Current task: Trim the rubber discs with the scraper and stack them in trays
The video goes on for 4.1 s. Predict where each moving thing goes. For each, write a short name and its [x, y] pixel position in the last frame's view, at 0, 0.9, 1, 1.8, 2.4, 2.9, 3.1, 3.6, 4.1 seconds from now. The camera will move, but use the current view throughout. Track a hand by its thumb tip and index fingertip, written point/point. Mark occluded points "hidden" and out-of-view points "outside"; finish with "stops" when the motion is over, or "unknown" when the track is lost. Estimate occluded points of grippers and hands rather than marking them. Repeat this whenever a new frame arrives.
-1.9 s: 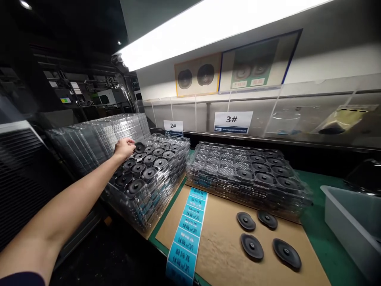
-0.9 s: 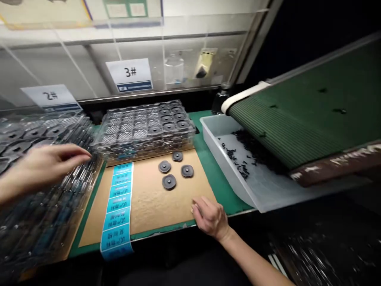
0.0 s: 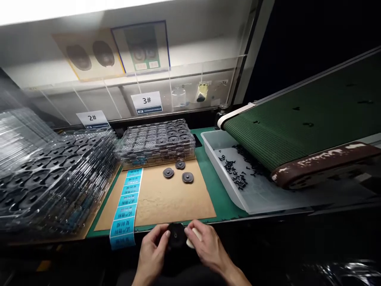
black rubber disc: [176, 235] [146, 267] [147, 269] [148, 271] [148, 270] [144, 270] [149, 280] [148, 267] [148, 260]
cream-colored scraper: [193, 238] [167, 254] [158, 264] [157, 248] [157, 249] [156, 275] [153, 259] [159, 259] [160, 261]
left hand: [172, 231]/[175, 231] [142, 275]/[141, 244] [144, 279]/[140, 245] [134, 262]/[143, 243] [135, 259]/[146, 243] [131, 260]/[141, 242] [139, 261]/[151, 248] [136, 256]/[146, 242] [137, 252]/[146, 239]
right hand: [186, 230]/[188, 240] [163, 251]/[161, 229] [157, 263]/[153, 241] [155, 257]/[155, 255] [157, 256]/[154, 259] [156, 267]/[159, 275] [153, 265]/[152, 262] [157, 265]/[156, 267] [157, 262]/[156, 266]

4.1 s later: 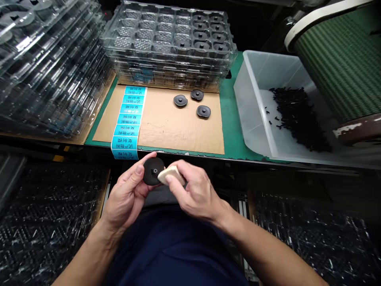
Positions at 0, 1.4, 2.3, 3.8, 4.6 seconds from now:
black rubber disc: [154, 171] [152, 167] [169, 164] [186, 172] [166, 151]
cream-colored scraper: [171, 175] [170, 173] [173, 174] [178, 159] [170, 157]
left hand: [145, 163]/[154, 155] [147, 165]/[151, 152] [162, 171]/[154, 153] [162, 178]/[159, 155] [153, 152]/[147, 149]
right hand: [169, 175]/[166, 177] [169, 173]/[168, 175] [170, 174]/[173, 182] [178, 161]/[176, 164] [168, 149]/[166, 155]

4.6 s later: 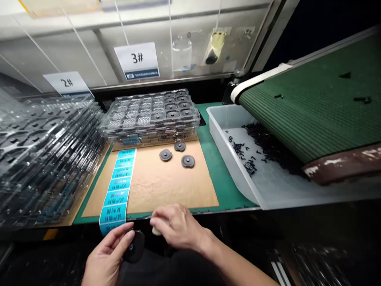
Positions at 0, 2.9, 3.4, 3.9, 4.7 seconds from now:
black rubber disc: [133, 246] hidden [157, 116] stops
black rubber disc: [166, 155] [140, 267] [144, 261] [144, 271] [138, 264]
cream-colored scraper: [157, 230] [157, 285] [172, 246] [156, 256] [156, 271]
left hand: [136, 229]/[134, 221] [137, 276]/[143, 238] [140, 273]/[141, 235] [134, 278]/[140, 237] [125, 264]/[136, 236]
right hand: [153, 220]/[152, 226] [146, 265]/[157, 274] [167, 252]/[164, 238] [158, 265]/[151, 262] [155, 268]/[155, 277]

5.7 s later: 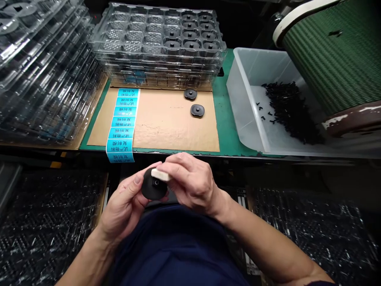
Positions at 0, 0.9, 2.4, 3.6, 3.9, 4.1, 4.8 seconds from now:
black rubber disc: [155, 184] [154, 172] [155, 172] [152, 174] [152, 190] [153, 198] [165, 179]
cream-colored scraper: [161, 175] [169, 175] [172, 169] [166, 165] [158, 179] [156, 187] [180, 144]
left hand: [145, 171]/[159, 164] [147, 167]/[153, 156] [148, 170]/[153, 156] [145, 177]/[147, 156] [145, 178]/[155, 179] [150, 181]/[158, 191] [178, 179]/[170, 168]
right hand: [167, 175]/[158, 172] [166, 175]/[163, 177] [170, 173]/[169, 177] [164, 168]/[166, 172] [157, 183]/[159, 180] [158, 187]/[159, 186] [178, 144]/[175, 139]

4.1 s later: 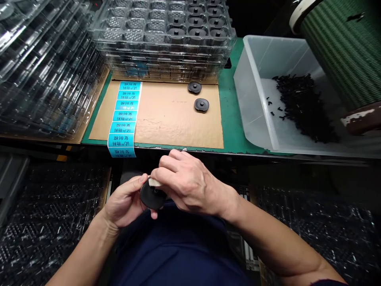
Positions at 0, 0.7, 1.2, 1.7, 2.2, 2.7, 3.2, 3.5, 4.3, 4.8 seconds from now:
black rubber disc: [153, 194] [165, 175] [151, 120] outside [177, 9] stops
black rubber disc: [195, 87] [195, 87] [195, 87] [195, 87] [195, 87] [194, 89] [130, 121] [134, 154] [154, 171] [151, 168]
cream-colored scraper: [155, 183] [182, 139] [167, 125] [152, 111] [151, 111] [153, 110] [153, 106] [156, 123] [167, 186] [177, 171]
left hand: [150, 177]/[158, 187] [178, 175]/[171, 164] [170, 88]/[161, 103] outside outside [193, 88]/[200, 91] [114, 104]/[125, 107] [113, 145]/[129, 147] [153, 176]/[152, 156] [151, 174]/[149, 151]
right hand: [157, 183]/[159, 182] [180, 139]/[177, 134] [150, 118]/[148, 115] [152, 111]/[146, 106] [150, 111]/[148, 108] [153, 109]/[149, 107] [152, 102]/[149, 108] [140, 140]/[142, 144] [164, 168]/[162, 182] [179, 171]/[173, 167]

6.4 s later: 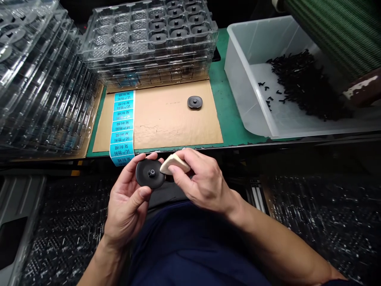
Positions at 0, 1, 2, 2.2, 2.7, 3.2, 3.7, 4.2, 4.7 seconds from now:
black rubber disc: [151, 173] [153, 180] [157, 188] [153, 181] [156, 191] [150, 176] [154, 175] [155, 189] [150, 174]
cream-colored scraper: [174, 164] [170, 181] [165, 174] [174, 181] [162, 179] [165, 184] [167, 168] [162, 177] [164, 177]
left hand: [151, 184]/[143, 156] [142, 173]/[154, 161] [149, 174]/[163, 173] [145, 172]/[160, 165] [151, 174]/[164, 183] [146, 168]/[156, 160] [146, 172]/[154, 163] [150, 175]/[163, 178] [148, 177]/[147, 160]
right hand: [171, 174]/[168, 174] [171, 179]/[179, 187] [167, 178]/[168, 182] [170, 176]/[173, 183] [164, 183]/[160, 184] [166, 185]/[168, 191] [163, 176]/[161, 179] [164, 179]/[160, 178] [161, 174]/[162, 178]

